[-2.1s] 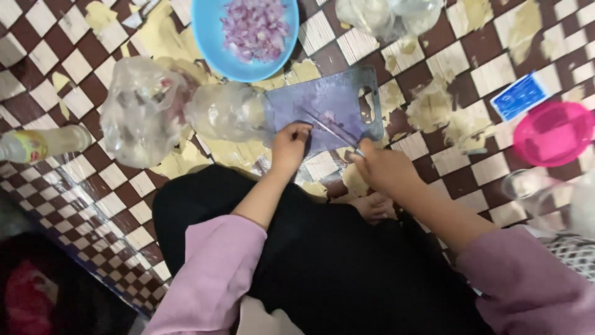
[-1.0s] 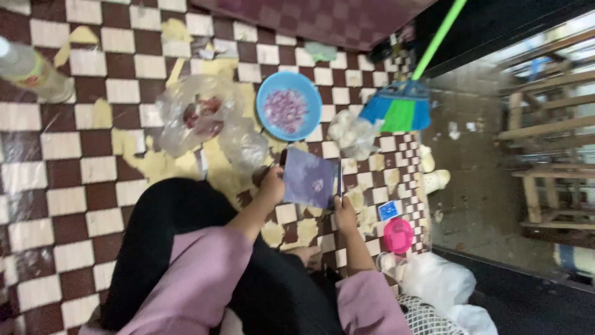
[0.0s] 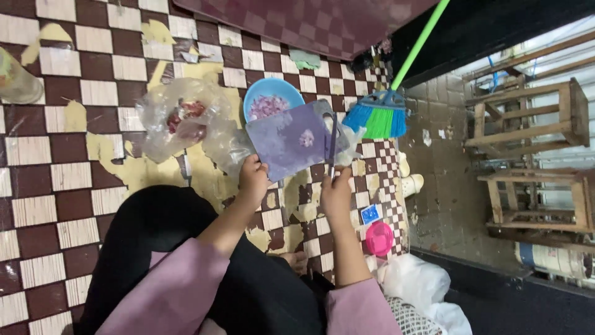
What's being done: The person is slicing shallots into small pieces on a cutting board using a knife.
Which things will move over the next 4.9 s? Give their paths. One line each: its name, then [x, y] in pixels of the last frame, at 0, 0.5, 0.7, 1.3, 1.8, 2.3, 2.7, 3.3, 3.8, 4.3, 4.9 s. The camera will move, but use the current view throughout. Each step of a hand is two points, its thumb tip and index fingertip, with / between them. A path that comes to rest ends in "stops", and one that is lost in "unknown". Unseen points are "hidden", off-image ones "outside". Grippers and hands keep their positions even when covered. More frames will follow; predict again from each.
purple cutting board: [296, 140] [282, 131] [296, 139] [283, 137] [290, 140] [283, 142] [284, 140] [285, 137] [282, 141] [302, 166] [296, 178]
steel kitchen knife: [333, 149] [284, 136] [287, 115] [289, 131] [297, 120] [283, 105] [290, 126] [282, 135] [281, 132] [325, 142] [318, 191]
left hand: [264, 163]/[260, 158] [265, 160]/[263, 154] [267, 161]/[264, 153] [261, 155]/[256, 149] [255, 159]/[256, 151] [251, 162]/[250, 155] [254, 159]/[253, 152] [256, 161]/[254, 154] [255, 163]/[253, 156] [263, 180]/[264, 174] [278, 187]/[270, 173]
right hand: [328, 178]/[335, 170] [275, 161]/[290, 150] [284, 131]/[291, 129] [300, 158]/[304, 149] [312, 134]/[312, 127] [297, 116]/[303, 117] [305, 138]/[309, 139] [292, 155]/[299, 155] [293, 147]/[298, 148] [333, 165]/[337, 162] [321, 201]/[329, 201]

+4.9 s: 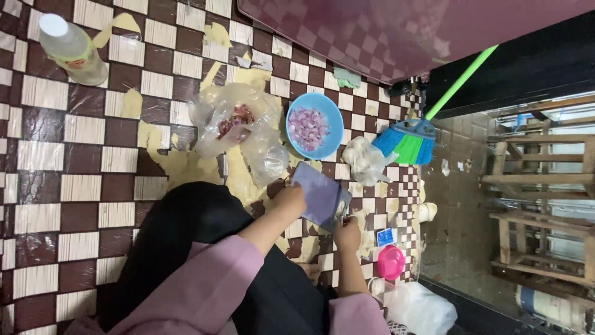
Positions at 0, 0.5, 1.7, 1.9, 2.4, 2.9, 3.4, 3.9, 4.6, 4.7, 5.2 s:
purple cutting board: [319, 195] [313, 196] [313, 196] [313, 196] [313, 196] [313, 196] [313, 196] [307, 191] [294, 172] [282, 150] [155, 45]
steel kitchen knife: [337, 210] [323, 209] [323, 209] [323, 209] [323, 209] [323, 209] [323, 209] [325, 200] [322, 197] [323, 177] [211, 78]
clear plastic bag of shallot peels: [232, 118] [232, 118] [224, 147] [236, 151] [277, 179] [229, 26] [201, 17] stops
left hand: [302, 203]/[295, 188] [250, 159]/[250, 154] [200, 152]/[197, 142] [201, 143]/[198, 136] [274, 147]/[274, 140] [214, 41]/[219, 33] [275, 177]/[273, 168] [270, 182]/[270, 180] [253, 173]/[255, 161] [233, 163]/[231, 146] [121, 83]/[124, 90]
right hand: [339, 221]/[346, 221] [327, 209]/[330, 209] [222, 153]/[240, 152] [238, 165]/[244, 150] [372, 307]/[375, 280] outside/[423, 315] [352, 261]/[355, 261] [302, 217]/[305, 220] [314, 219]/[317, 216] [309, 204]/[317, 203] [217, 133]/[230, 130]

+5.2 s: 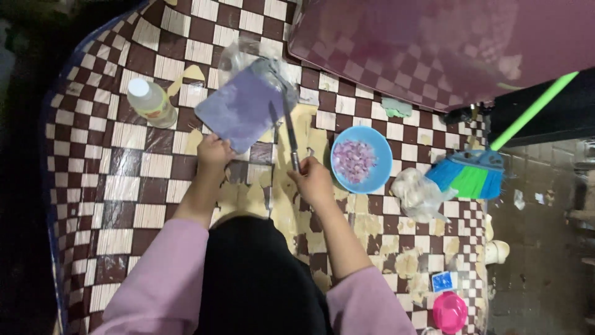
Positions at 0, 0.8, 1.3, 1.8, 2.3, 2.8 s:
purple cutting board: [245, 105] [395, 153] stops
steel kitchen knife: [290, 132] [405, 156] stops
plastic bottle with yellow label: [153, 104] [188, 154] [296, 222] [390, 281] [411, 320] [409, 324]
white bottle cap: [138, 87] [163, 137] [242, 190] [322, 243] [402, 297] [404, 299]
left hand: [218, 134]/[220, 139] [175, 151]/[179, 135] outside [450, 303]/[461, 301] outside/[483, 317] outside/[436, 312]
right hand: [289, 174]/[300, 171] [226, 201]/[256, 155] unknown

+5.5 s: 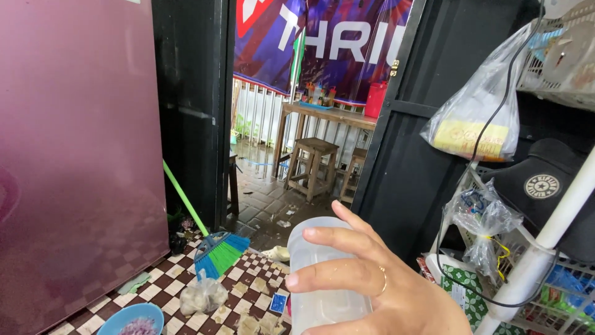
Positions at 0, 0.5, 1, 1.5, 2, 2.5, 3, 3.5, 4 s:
plastic bottle with yellow label: [330, 284] [303, 289] outside outside outside outside outside outside outside
right hand: outside/[307, 325] outside/[288, 325] outside outside outside outside outside outside outside

